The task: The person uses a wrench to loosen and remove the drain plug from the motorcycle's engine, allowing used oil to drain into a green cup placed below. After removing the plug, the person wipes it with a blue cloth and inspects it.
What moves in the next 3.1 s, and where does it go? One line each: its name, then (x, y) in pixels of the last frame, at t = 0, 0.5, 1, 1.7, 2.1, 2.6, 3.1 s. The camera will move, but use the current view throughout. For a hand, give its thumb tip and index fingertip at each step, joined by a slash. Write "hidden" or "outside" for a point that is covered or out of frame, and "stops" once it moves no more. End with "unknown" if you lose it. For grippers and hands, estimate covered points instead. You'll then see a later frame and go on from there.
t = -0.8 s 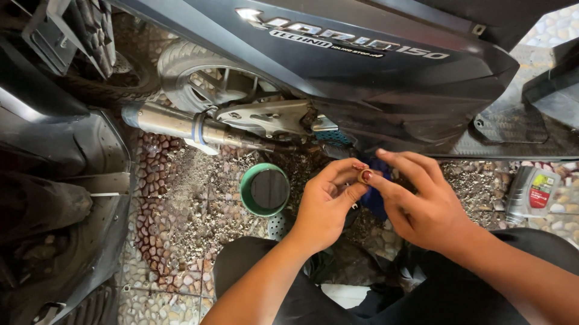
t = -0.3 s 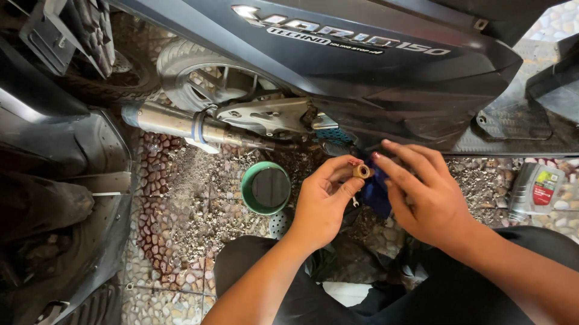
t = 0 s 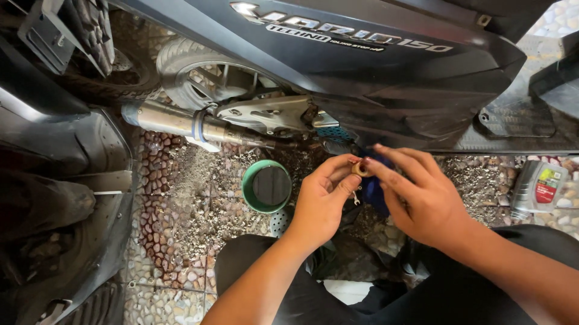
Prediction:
small brass-colored drain plug: (362, 169) (361, 172) (363, 171) (360, 167) (356, 164) (323, 155) (311, 154)
blue cloth: (375, 190) (375, 190) (375, 190) (375, 190) (375, 190) (373, 171) (376, 180)
left hand: (357, 178)/(359, 160) (356, 176)/(365, 162) (359, 180)/(362, 161) (363, 178)/(358, 156) (360, 172)/(355, 153) (329, 163)/(323, 145) (315, 160)/(309, 142)
right hand: (385, 188)/(368, 162) (388, 184)/(379, 161) (387, 189)/(374, 173) (395, 170)/(381, 164) (383, 174)/(369, 164) (367, 205)/(366, 202) (394, 186)/(395, 185)

